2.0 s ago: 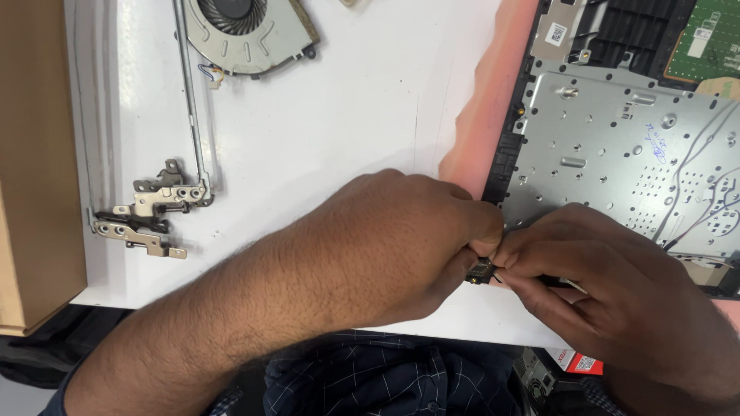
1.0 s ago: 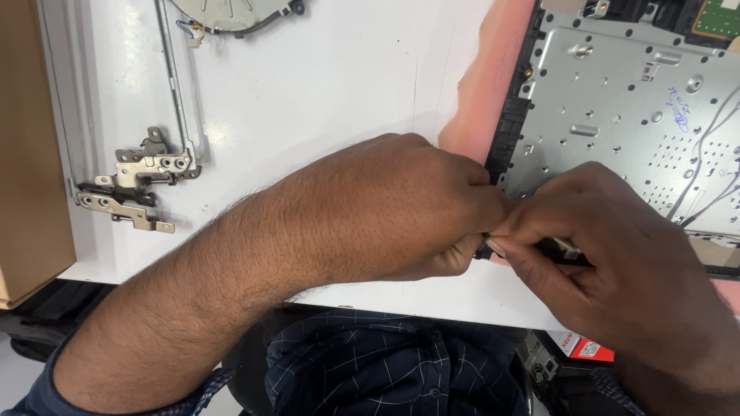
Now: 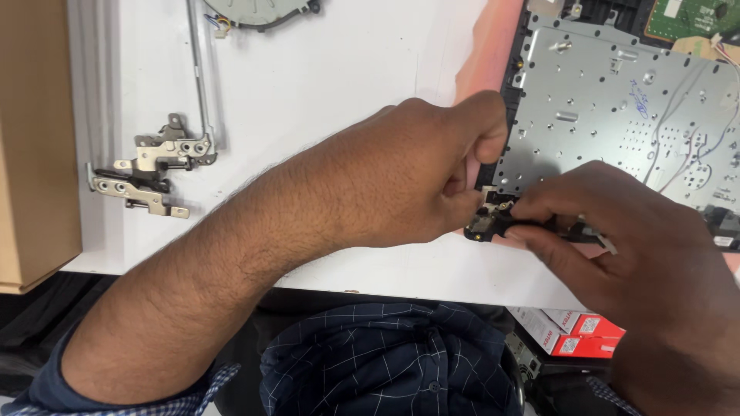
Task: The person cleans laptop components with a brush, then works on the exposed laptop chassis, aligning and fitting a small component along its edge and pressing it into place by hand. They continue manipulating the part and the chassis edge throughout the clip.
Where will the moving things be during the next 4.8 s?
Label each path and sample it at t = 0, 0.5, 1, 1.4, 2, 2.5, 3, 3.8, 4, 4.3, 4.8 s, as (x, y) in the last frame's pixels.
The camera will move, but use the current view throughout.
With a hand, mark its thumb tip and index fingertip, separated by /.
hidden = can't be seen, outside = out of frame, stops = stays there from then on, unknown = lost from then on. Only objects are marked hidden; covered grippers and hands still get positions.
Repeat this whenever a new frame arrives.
laptop chassis with metal keyboard plate: (630, 104) (630, 104) (615, 112) (614, 148) (618, 153) (619, 158) (624, 156) (625, 154) (623, 154) (622, 154) (620, 142)
small metal power jack with black cable: (483, 217) (484, 229) (463, 249) (478, 287) (484, 291) (482, 297) (489, 297) (489, 290) (490, 288) (488, 285) (488, 268)
left hand: (472, 199)/(471, 162) (461, 234)/(472, 135) (460, 260)/(442, 176) (476, 294)/(478, 224) (485, 291)/(483, 227) (477, 302)/(479, 233) (486, 272)/(484, 241) (493, 261)/(487, 244) (491, 259)/(487, 246) (489, 259)/(485, 248) (491, 244)/(485, 238)
right hand: (516, 243)/(530, 203) (548, 271)/(577, 221) (494, 298)/(460, 274) (492, 286)/(469, 261) (496, 301)/(483, 271) (494, 304)/(484, 294) (501, 299)/(479, 300) (506, 301)/(478, 304) (505, 300)/(476, 306) (506, 298)/(474, 305) (507, 278)/(476, 275)

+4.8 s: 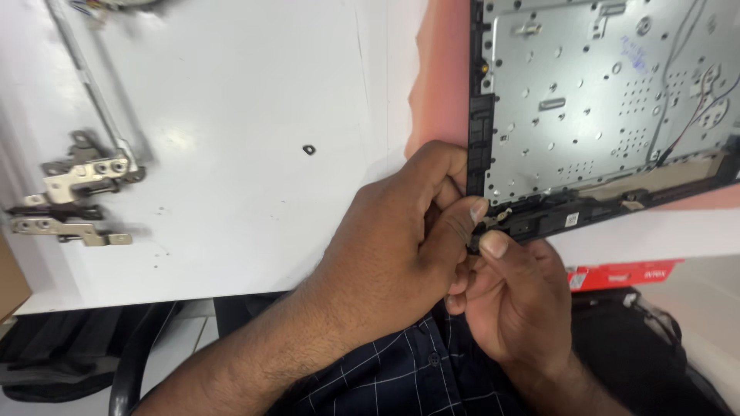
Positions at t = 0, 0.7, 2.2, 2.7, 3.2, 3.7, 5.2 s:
laptop chassis with metal keyboard plate: (617, 73) (616, 81) (611, 48) (606, 41) (620, 41) (645, 34) (614, 46)
small metal power jack with black cable: (479, 233) (477, 243) (449, 216) (453, 211) (465, 217) (492, 216) (466, 215)
left hand: (477, 210)/(470, 204) (477, 219)/(469, 204) (431, 214)/(448, 142) (434, 208)/(449, 131) (439, 227)/(453, 123) (466, 229)/(477, 113) (459, 227)/(440, 123)
right hand: (501, 239)/(468, 239) (494, 252)/(473, 256) (508, 268)/(506, 256) (496, 258)/(505, 251) (453, 285)/(485, 208) (531, 318)/(525, 229) (507, 251)/(510, 242)

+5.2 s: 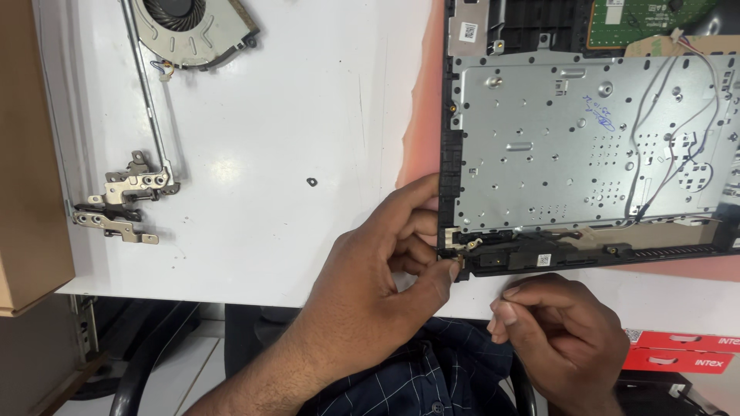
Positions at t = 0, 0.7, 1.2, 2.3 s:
small metal power jack with black cable: (458, 262) (462, 250) (465, 241) (455, 253)
left hand: (450, 273)/(440, 176) (462, 263)/(443, 174) (468, 250)/(442, 173) (447, 258)/(444, 160)
right hand: (511, 306)/(514, 297) (522, 304)/(523, 294) (570, 249)/(595, 214) (544, 231)/(556, 219)

